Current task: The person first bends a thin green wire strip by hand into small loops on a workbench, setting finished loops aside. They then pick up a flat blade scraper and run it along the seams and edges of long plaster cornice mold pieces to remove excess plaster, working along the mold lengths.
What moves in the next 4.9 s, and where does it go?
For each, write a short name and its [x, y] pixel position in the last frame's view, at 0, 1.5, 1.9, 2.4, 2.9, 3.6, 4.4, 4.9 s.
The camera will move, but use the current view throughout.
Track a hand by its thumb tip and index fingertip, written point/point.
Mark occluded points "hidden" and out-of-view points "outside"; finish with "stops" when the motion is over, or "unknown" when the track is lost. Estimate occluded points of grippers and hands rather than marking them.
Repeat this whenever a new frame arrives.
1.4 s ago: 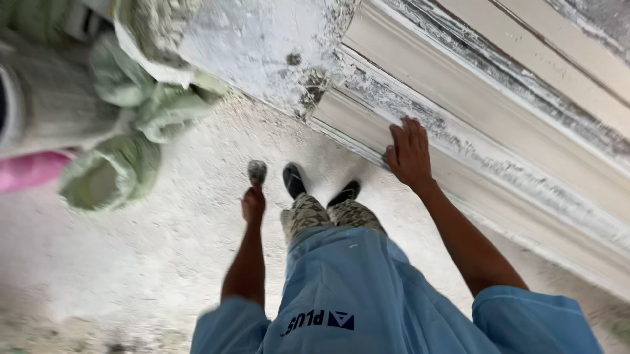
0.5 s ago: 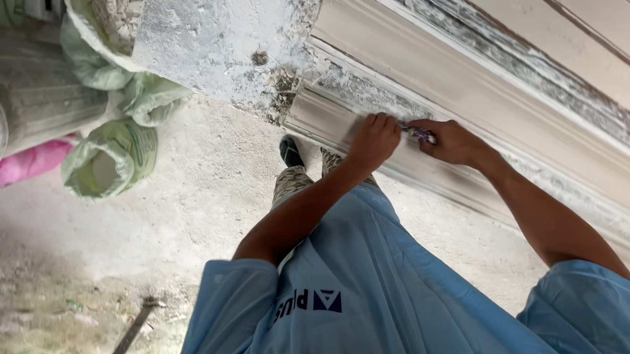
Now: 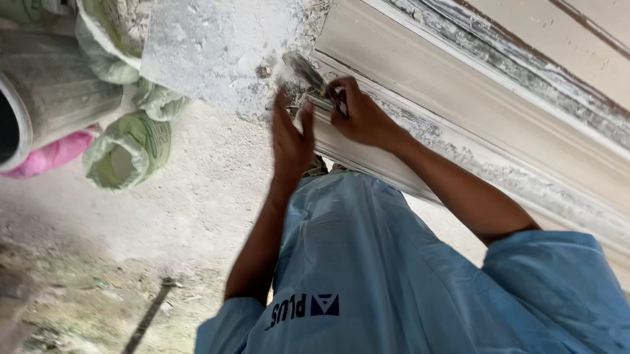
flat blade scraper with purple handle: [313, 79] [450, 157] [456, 155] [548, 200] outside outside outside outside
left hand: [308, 110]/[288, 89] [438, 143]/[452, 145] [450, 142]/[459, 143] [545, 195]/[557, 194] outside outside outside outside
right hand: [332, 114]/[330, 85] [409, 180]/[456, 199] [396, 172]/[438, 191] [536, 236]/[555, 242] [540, 239]/[557, 242] outside outside outside

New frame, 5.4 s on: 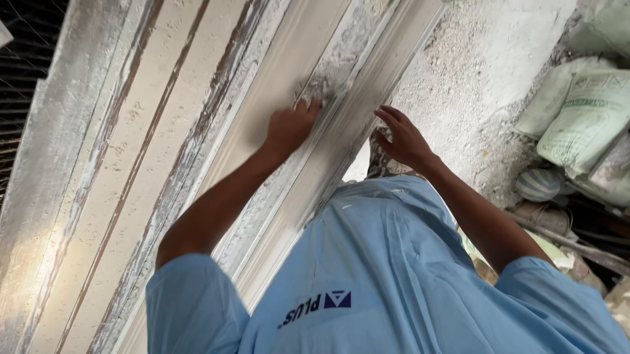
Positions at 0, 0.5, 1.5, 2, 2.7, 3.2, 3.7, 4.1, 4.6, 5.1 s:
flat blade scraper with purple handle: [318, 93] [356, 46] [333, 140] [349, 171] [357, 149] [375, 113] [420, 39] [411, 65] [365, 149] [366, 119]
left hand: [310, 106]/[315, 90] [342, 54]/[347, 39] [348, 163]/[333, 154] [355, 192]/[354, 181] [364, 168]/[363, 155] [386, 129]/[383, 118] [426, 65]/[425, 54] [417, 73]/[413, 62] [394, 137]/[371, 151] [388, 103]/[367, 127]
right hand: [375, 132]/[376, 110] [422, 28]/outside outside outside outside outside outside outside outside [382, 64]/[351, 42]

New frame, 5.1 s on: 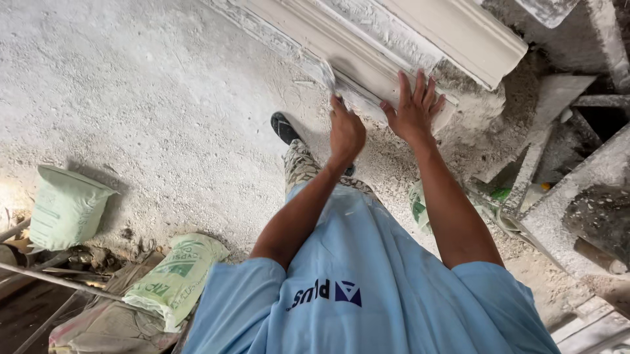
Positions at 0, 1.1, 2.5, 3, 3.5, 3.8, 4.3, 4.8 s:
flat blade scraper with purple handle: [331, 84] [307, 56] [261, 23] [264, 27] [242, 12] [200, 27] [230, 23] [222, 26]
left hand: [345, 105]/[323, 86] [322, 74]/[301, 56] [287, 51]/[274, 38] [282, 50]/[265, 34] [255, 24]/[246, 18] [216, 29]/[190, 19] [244, 60]/[227, 38] [233, 41]/[218, 32]
right hand: [380, 101]/[402, 69] [384, 103]/[405, 70] [332, 65]/[341, 31] [327, 64]/[334, 30] [330, 62]/[337, 29] [297, 27]/outside [268, 13]/outside [268, 14]/outside

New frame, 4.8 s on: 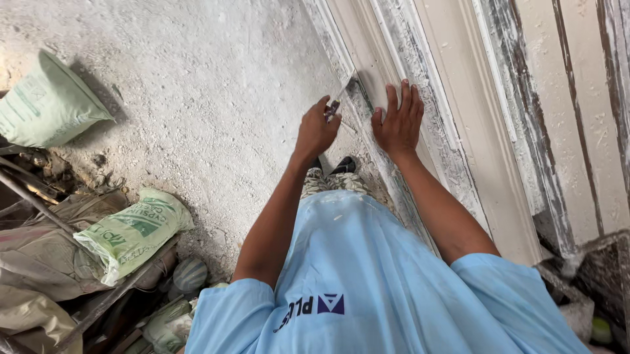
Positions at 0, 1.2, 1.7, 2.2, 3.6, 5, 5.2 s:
flat blade scraper with purple handle: [338, 99] [337, 100] [317, 57] [317, 51] [330, 58] outside outside
left hand: [339, 118]/[330, 99] [336, 122]/[329, 106] [302, 59]/[298, 52] [307, 52]/[304, 43] [337, 104]/[325, 79] outside outside
right hand: [379, 111]/[390, 86] [377, 109]/[389, 84] [377, 114]/[388, 89] [379, 118]/[390, 97] [366, 73]/[366, 50] [346, 29]/outside [348, 33]/[353, 3]

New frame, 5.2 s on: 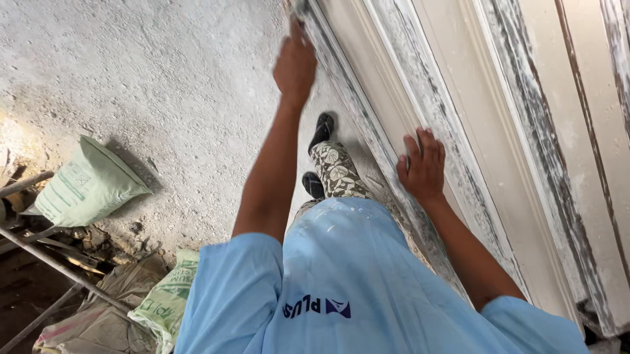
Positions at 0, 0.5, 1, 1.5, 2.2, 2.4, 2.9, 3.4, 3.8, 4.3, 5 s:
flat blade scraper with purple handle: [297, 12] outside outside outside outside outside outside outside outside outside outside
left hand: [309, 36]/[296, 14] outside outside outside outside outside outside outside outside outside outside
right hand: [404, 158]/[409, 137] [334, 27]/outside outside outside outside outside outside outside outside outside outside

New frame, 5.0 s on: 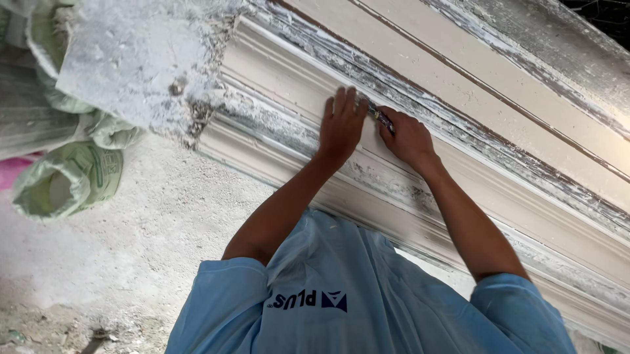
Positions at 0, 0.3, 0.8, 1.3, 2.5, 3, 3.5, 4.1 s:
flat blade scraper with purple handle: [375, 112] [296, 72] [272, 58] [340, 76] [260, 34] [314, 65] [355, 87] [416, 126]
left hand: [355, 113]/[362, 98] [284, 64]/[285, 61] [268, 53]/[262, 34] [285, 82]/[265, 54] [268, 69]/[259, 44] [294, 73]/[293, 74] [343, 89]/[333, 84] [402, 129]/[402, 120]
right hand: [381, 127]/[379, 110] [305, 84]/[300, 64] [304, 87]/[300, 69] [348, 86]/[350, 90] [249, 35]/[255, 34] [403, 158]/[408, 150] [430, 203]/[450, 196] [428, 204]/[449, 195]

